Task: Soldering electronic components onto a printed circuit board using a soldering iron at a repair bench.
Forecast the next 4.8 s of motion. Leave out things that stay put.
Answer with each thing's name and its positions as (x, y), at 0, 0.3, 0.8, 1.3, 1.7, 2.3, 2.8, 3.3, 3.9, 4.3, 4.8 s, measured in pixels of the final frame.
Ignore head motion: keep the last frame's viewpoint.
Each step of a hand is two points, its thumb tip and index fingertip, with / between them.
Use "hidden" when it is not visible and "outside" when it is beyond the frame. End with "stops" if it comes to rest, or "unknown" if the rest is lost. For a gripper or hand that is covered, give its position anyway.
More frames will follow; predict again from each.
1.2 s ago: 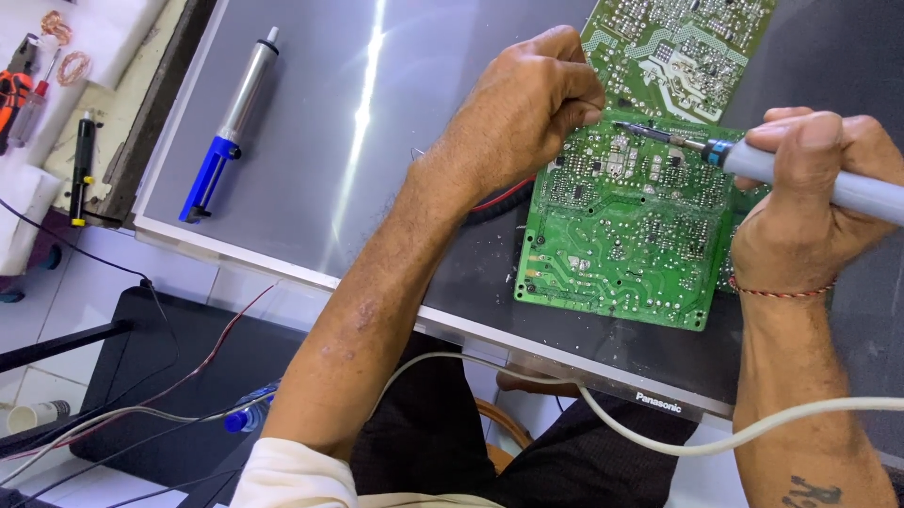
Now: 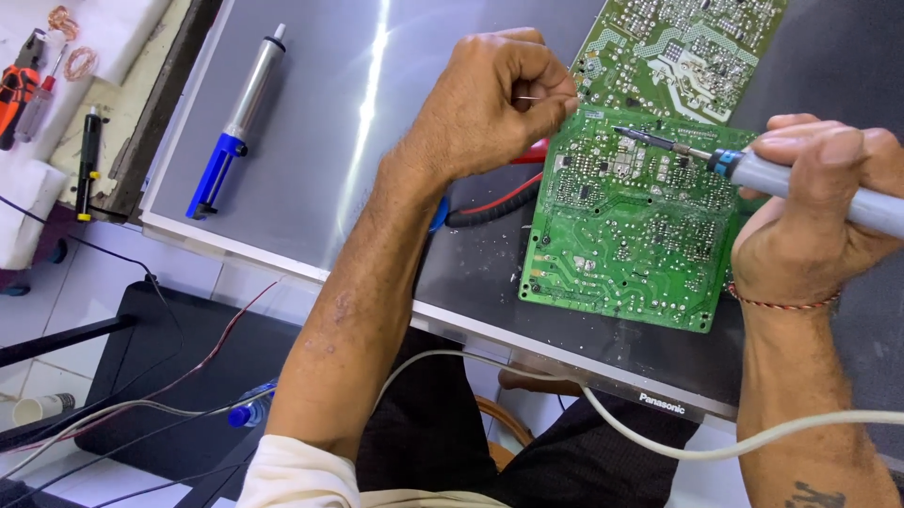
grey-handled soldering iron: (756, 172) (749, 170) (743, 166) (735, 166) (733, 163) (734, 166) (799, 181) (858, 165) (831, 212) (787, 227) (874, 230)
thin solder wire: (572, 97) (573, 104) (580, 109) (577, 112) (579, 114) (580, 115) (590, 99) (582, 85) (599, 139) (593, 153) (596, 147)
left hand: (566, 103)/(561, 115) (558, 112)/(553, 126) (565, 114)/(555, 127) (561, 116)/(549, 127) (559, 116)/(555, 128) (567, 117)/(554, 130) (591, 104)/(577, 113) (582, 91)/(563, 107) (599, 147)/(587, 155) (571, 159)/(570, 172) (575, 147)/(581, 163)
right hand: (844, 140)/(780, 161) (827, 137)/(769, 162) (807, 131)/(762, 153) (797, 130)/(748, 153) (806, 127)/(751, 153) (808, 130)/(753, 154) (884, 137)/(816, 177) (861, 156)/(864, 179) (896, 179)/(848, 204) (866, 205)/(816, 221) outside/(882, 216)

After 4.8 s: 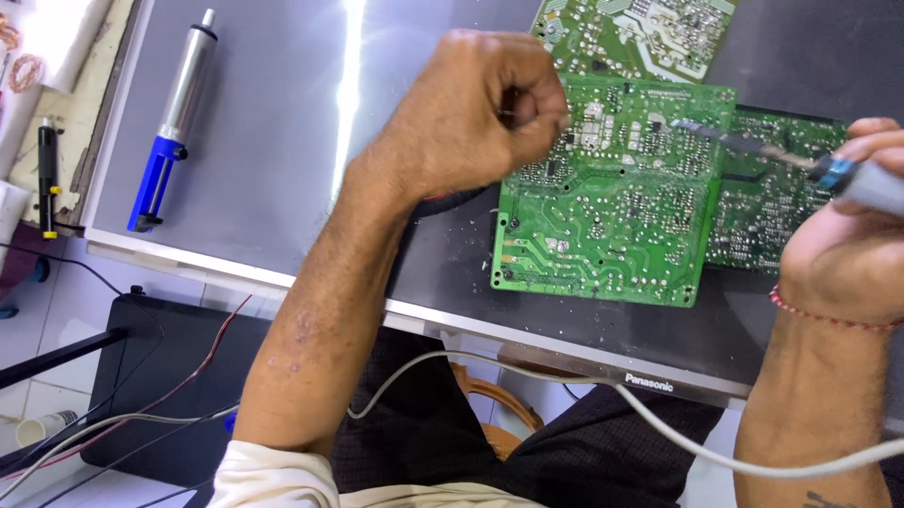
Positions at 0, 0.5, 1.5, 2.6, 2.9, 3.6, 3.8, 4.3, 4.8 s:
grey-handled soldering iron: (864, 183) (903, 143) hidden outside outside (855, 221) (880, 216) (785, 270) (762, 269)
thin solder wire: (564, 117) (497, 144) (329, 211) (441, 249) (533, 277) (577, 207) (578, 206) (581, 213) (582, 214)
left hand: (534, 120)/(540, 137) (501, 104)/(483, 120) (124, 210)/(139, 207) (538, 332)/(542, 320) (527, 324)/(524, 317) (566, 224)/(562, 222) (572, 219)/(568, 218) stops
right hand: outside/(873, 168) outside (854, 323)/(812, 305) outside outside outside/(875, 215) outside/(873, 207) (808, 257)/(807, 259) (787, 257)/(788, 258)

